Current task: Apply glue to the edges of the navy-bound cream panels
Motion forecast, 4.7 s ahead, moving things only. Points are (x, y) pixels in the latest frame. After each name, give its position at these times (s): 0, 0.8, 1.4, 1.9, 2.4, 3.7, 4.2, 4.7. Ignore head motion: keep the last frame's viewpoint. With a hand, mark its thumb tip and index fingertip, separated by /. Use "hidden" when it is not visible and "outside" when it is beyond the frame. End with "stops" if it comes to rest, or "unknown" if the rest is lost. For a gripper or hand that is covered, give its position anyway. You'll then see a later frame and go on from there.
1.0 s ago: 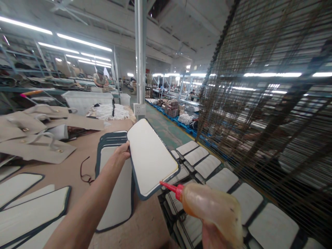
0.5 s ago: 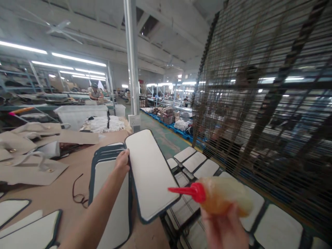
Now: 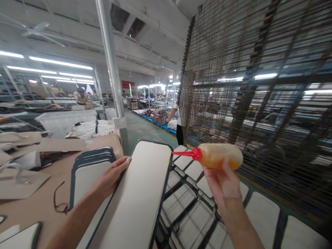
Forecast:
glue squeeze bottle with red nozzle: (218, 156) (178, 204) (205, 183) (214, 187) (209, 181) (189, 193) (173, 241) (177, 213)
navy-bound cream panel: (139, 197) (107, 212) (111, 226) (123, 224) (123, 223) (131, 189) (133, 184) (136, 180)
left hand: (135, 162)/(132, 165) (112, 170)/(111, 172) (116, 180)/(115, 182) (126, 182)/(124, 182) (123, 181)/(120, 183) (102, 165)/(102, 164) unknown
right hand: (226, 157)/(222, 148) (184, 206)/(189, 192) (210, 187)/(212, 174) (220, 191)/(220, 178) (214, 184)/(214, 172) (194, 204)/(195, 186) outside/(181, 233) (186, 217)/(182, 205)

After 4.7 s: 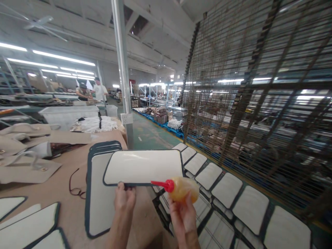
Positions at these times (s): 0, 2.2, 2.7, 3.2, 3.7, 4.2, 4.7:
glue squeeze bottle with red nozzle: (183, 190) (196, 171) (190, 169) (196, 172) (191, 172) (192, 176) (195, 178)
navy-bound cream panel: (144, 167) (106, 220) (85, 237) (78, 239) (76, 241) (75, 239) (78, 228)
left hand: (125, 181)/(124, 179) (124, 177)/(129, 169) (115, 189)/(126, 189) (108, 190)/(119, 189) (106, 192)/(119, 192) (105, 190)/(119, 189) (104, 184)/(118, 181)
right hand: (191, 191)/(186, 185) (201, 169)/(198, 161) (195, 168)/(192, 158) (201, 171)/(197, 160) (195, 175)/(190, 157) (195, 182)/(187, 159) (196, 182)/(198, 162)

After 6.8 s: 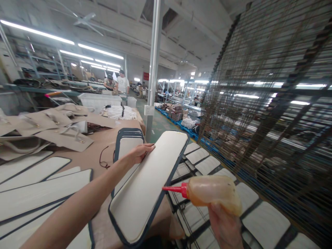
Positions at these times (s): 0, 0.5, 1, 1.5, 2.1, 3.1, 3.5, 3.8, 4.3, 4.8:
glue squeeze bottle with red nozzle: (211, 192) (204, 201) (218, 177) (225, 161) (222, 170) (213, 161) (190, 170) (217, 149) (194, 164) (199, 151)
navy-bound cream panel: (149, 181) (149, 175) (140, 179) (125, 185) (127, 180) (128, 178) (145, 170) (151, 171) (153, 168) (158, 166)
right hand: (212, 198)/(219, 181) (205, 207)/(209, 187) (223, 180)/(217, 173) (230, 167)/(226, 148) (227, 172)/(221, 152) (218, 162)/(216, 151) (196, 173)/(201, 164) (219, 150)/(222, 146) (202, 161)/(204, 156) (203, 154)/(205, 149)

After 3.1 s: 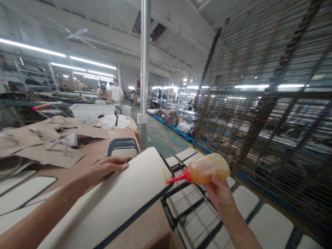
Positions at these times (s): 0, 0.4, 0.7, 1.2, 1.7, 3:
glue squeeze bottle with red nozzle: (207, 169) (185, 180) (209, 157) (188, 174) (193, 160) hidden
navy-bound cream panel: (117, 197) (137, 185) (144, 185) (146, 182) (151, 179) (147, 184)
left hand: (131, 167)/(139, 161) (138, 160)/(140, 153) (139, 163)/(140, 156) (138, 160)/(138, 153) (140, 161)/(140, 154) (141, 159)/(141, 157)
right hand: (212, 171)/(209, 158) (191, 184)/(196, 173) (211, 159)/(215, 152) (196, 170)/(198, 164) (196, 163)/(199, 157) unknown

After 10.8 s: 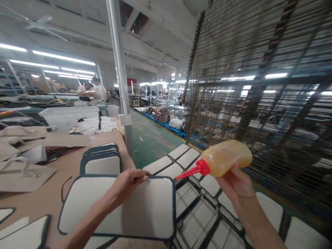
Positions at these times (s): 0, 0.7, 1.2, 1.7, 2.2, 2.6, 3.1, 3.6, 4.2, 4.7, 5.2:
glue squeeze bottle with red nozzle: (224, 158) (275, 194) (251, 195) (218, 193) (186, 202) (173, 206) (172, 207) (163, 216) (155, 212) (151, 213) (155, 214)
navy-bound cream panel: (122, 207) outside outside outside outside outside outside outside outside outside hidden
left hand: (148, 176)/(151, 177) (193, 243)/outside (150, 230)/(136, 247) (111, 209)/(93, 222) (88, 205)/(78, 216) (71, 207)/(65, 216) (58, 204)/(60, 210) (60, 205)/(67, 207) (63, 209)/(70, 210) (81, 192)/(80, 198) unknown
right hand: (225, 162)/(224, 148) (283, 203)/(257, 160) (260, 207)/(251, 170) (221, 207)/(217, 168) (187, 220)/(186, 170) (170, 225)/(170, 181) (162, 222)/(180, 178) (157, 229)/(176, 200) (150, 222)/(166, 194) (146, 223)/(160, 200) (151, 227)/(166, 191)

